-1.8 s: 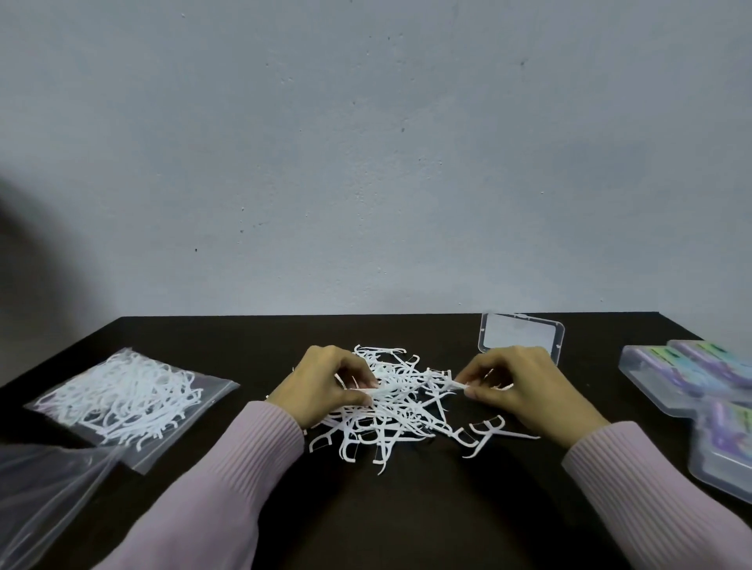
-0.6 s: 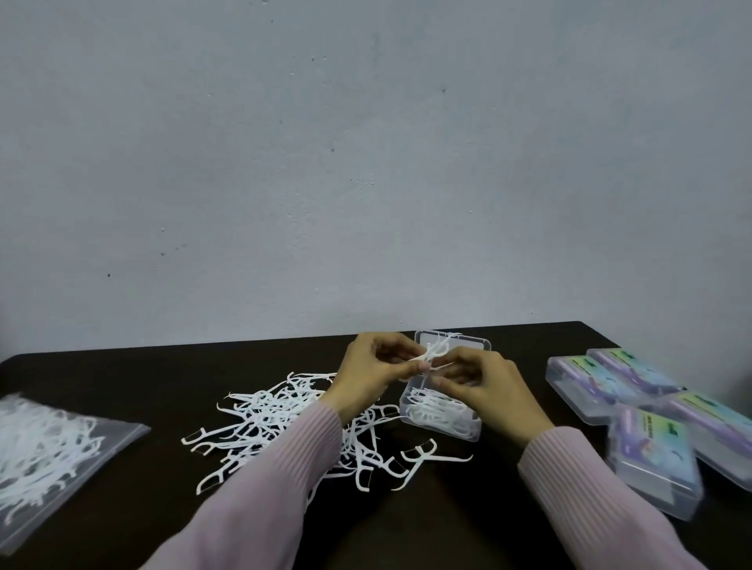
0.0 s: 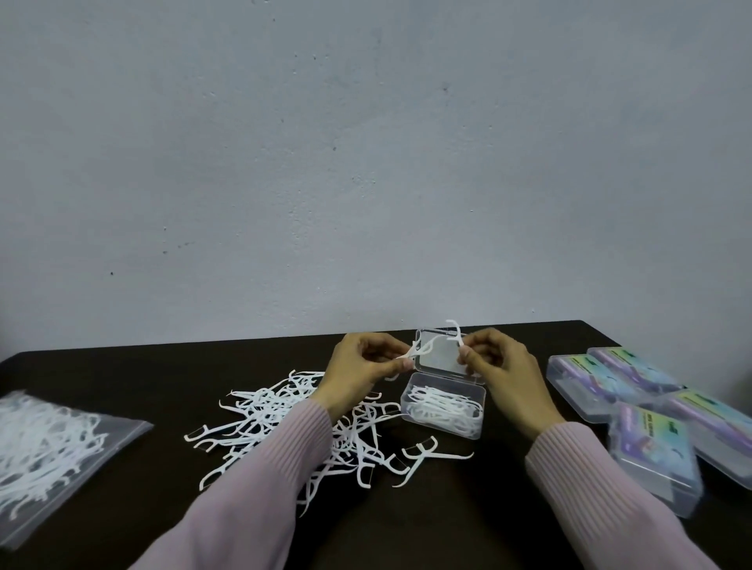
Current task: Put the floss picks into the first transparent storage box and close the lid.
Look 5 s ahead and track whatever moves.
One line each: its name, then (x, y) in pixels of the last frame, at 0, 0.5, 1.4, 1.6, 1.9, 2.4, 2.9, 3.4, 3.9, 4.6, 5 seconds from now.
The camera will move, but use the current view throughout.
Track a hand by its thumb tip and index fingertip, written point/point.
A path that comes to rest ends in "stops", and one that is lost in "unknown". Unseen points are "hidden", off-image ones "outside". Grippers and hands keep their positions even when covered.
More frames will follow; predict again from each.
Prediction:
bunch of white floss picks: (430, 344) (443, 382) hidden hidden hidden hidden hidden hidden hidden hidden hidden
bunch of white floss picks: hidden hidden hidden hidden hidden (317, 443) (311, 449) (312, 432) (334, 404) (416, 345) (415, 341)
left hand: (414, 364)/(415, 352) (438, 399)/(444, 375) (394, 382)/(402, 376) (350, 399)/(360, 393) (291, 465)/(303, 422) (279, 454)/(287, 421) (277, 450)/(281, 423) (265, 427)/(272, 415) (271, 403)/(276, 389) (398, 349)/(397, 335) (401, 343)/(402, 330)
right hand: (460, 346)/(457, 342) (461, 364)/(459, 356) (422, 433)/(399, 419) (429, 447)/(409, 435) (383, 435)/(364, 426) (359, 432)/(346, 410) (347, 447)/(335, 436) (359, 423)/(347, 398) (376, 396)/(380, 372) (442, 377)/(441, 360) (435, 383)/(430, 369)

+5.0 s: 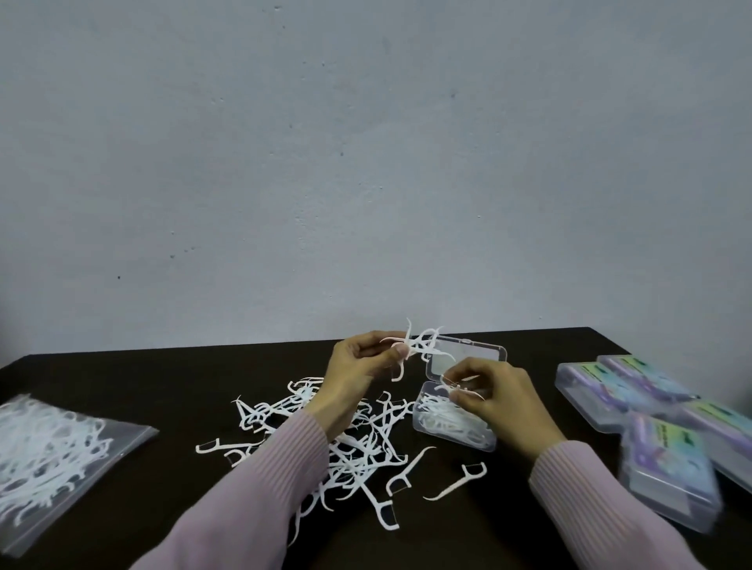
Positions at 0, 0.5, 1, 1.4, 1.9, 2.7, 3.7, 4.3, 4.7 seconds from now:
bunch of white floss picks: (423, 348) (443, 362) (451, 369) (455, 366) (454, 370) (443, 365) (456, 395) (455, 400) (459, 402)
left hand: (409, 349)/(410, 336) (428, 362)/(432, 353) (441, 372)/(445, 360) (439, 371)/(441, 359) (433, 367)/(442, 357) (425, 355)/(434, 346) (449, 388)/(456, 368) (438, 387)/(445, 371) (438, 384)/(443, 372)
right hand: (443, 390)/(439, 376) (456, 386)/(448, 364) (458, 375)/(455, 356) (478, 351)/(479, 339) (479, 353)/(478, 350) (464, 400)/(456, 373) (474, 387)/(466, 383) (466, 400)/(468, 390) (480, 392)/(475, 383)

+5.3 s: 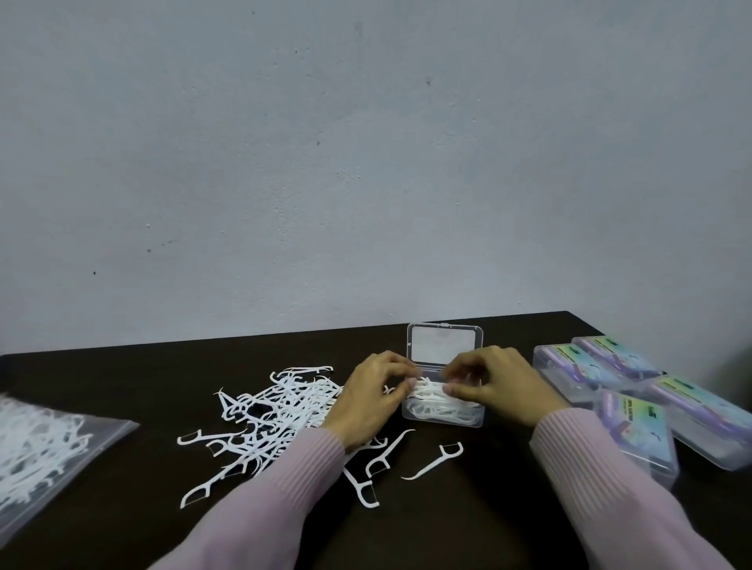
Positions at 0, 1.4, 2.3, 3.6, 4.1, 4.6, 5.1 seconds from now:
left hand: (416, 373)/(424, 369) (412, 375)/(419, 376) (403, 374)/(418, 374) (295, 477)/(287, 427) (279, 451)/(283, 424) (287, 465)/(294, 425) (275, 449)/(287, 433)
right hand: (441, 386)/(436, 376) (450, 399)/(450, 396) (440, 373)/(441, 365) (333, 433)/(325, 408) (347, 409)/(331, 404) (331, 435)/(324, 417) (346, 411)/(334, 400)

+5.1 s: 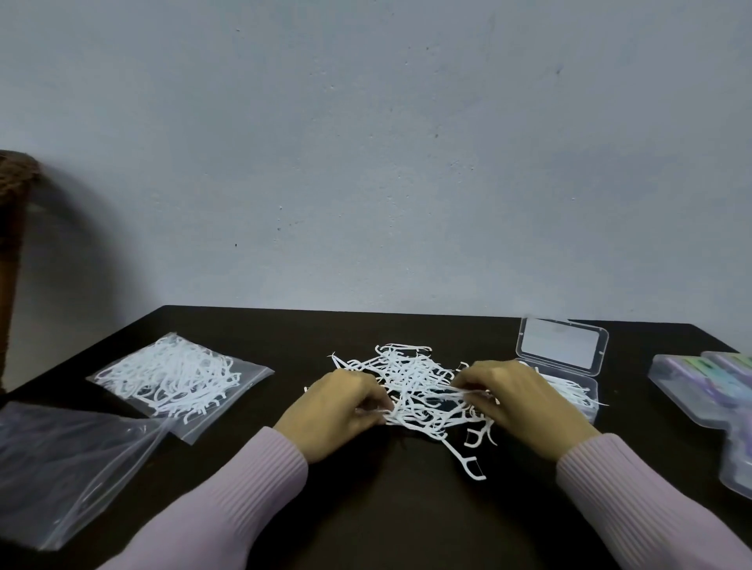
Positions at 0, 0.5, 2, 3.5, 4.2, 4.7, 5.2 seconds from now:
bunch of white floss picks: (423, 404) (438, 386) (533, 341) (544, 345) (543, 350) (539, 345) (566, 365)
left hand: (389, 408)/(398, 397) (395, 394)/(393, 393) (518, 327)/(513, 330) (526, 330)/(523, 330) (530, 337)/(525, 333) (537, 334)/(533, 332) (559, 354)/(560, 347)
right hand: (454, 386)/(442, 375) (462, 369)/(460, 351) (584, 380)/(589, 377) (564, 379)/(578, 376) (568, 375)/(563, 371) (540, 375)/(552, 374) (592, 338)/(588, 333)

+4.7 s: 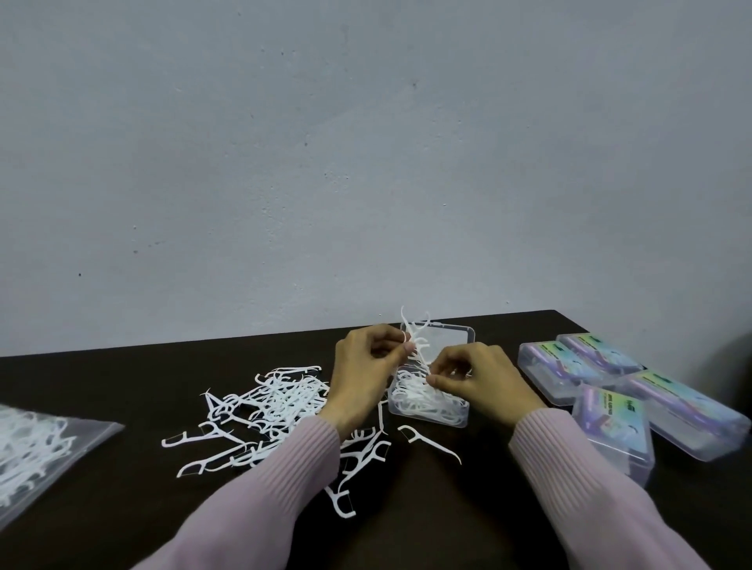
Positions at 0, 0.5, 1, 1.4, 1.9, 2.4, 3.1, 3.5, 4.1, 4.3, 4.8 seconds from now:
bunch of white floss picks: (415, 351) (442, 368) (429, 375) (422, 378) (427, 367) (438, 357) (436, 350) (433, 351) (439, 356) (449, 351) (453, 347)
left hand: (412, 341)/(409, 340) (433, 359)/(435, 351) (420, 370)/(422, 353) (405, 382)/(409, 372) (399, 363)/(403, 358) (403, 358)/(401, 347) (438, 362)/(434, 359) (422, 346)/(416, 348) (422, 369)/(426, 361) (417, 377)/(423, 367) (406, 362)/(414, 356)
right hand: (418, 382)/(427, 380) (462, 338)/(460, 333) (453, 350)/(437, 348) (435, 378)/(452, 373) (458, 369)/(451, 360) (469, 336)/(465, 329) (446, 336)/(451, 323) (441, 363)/(438, 345) (442, 354)/(434, 353) (450, 346)/(445, 342) (452, 350)/(454, 334)

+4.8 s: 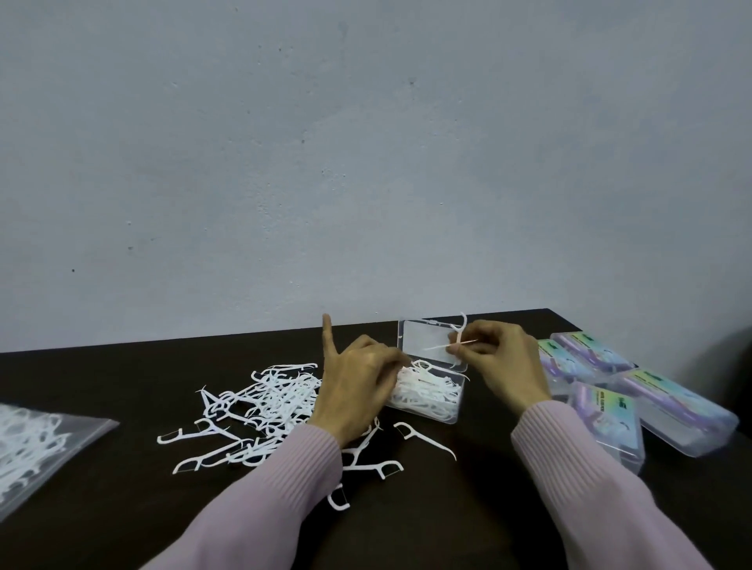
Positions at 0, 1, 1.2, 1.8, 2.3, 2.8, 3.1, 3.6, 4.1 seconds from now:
bunch of white floss picks: (449, 344) (422, 377) (417, 381) (422, 382) hidden hidden hidden hidden hidden
left hand: (401, 359)/(410, 353) (389, 369)/(394, 341) (390, 369)/(394, 343) (403, 363)/(400, 343) (328, 399)/(342, 395) (266, 454)/(279, 409) (259, 451)/(260, 419) (272, 456)/(277, 420) (279, 444)/(277, 440)
right hand: (447, 347)/(450, 331) (433, 366)/(427, 351) (430, 366)/(418, 359) (427, 364)/(418, 362) (404, 430)/(404, 421) (396, 411)/(388, 403) (364, 423)/(368, 415) (345, 459)/(334, 437) (353, 436)/(358, 430)

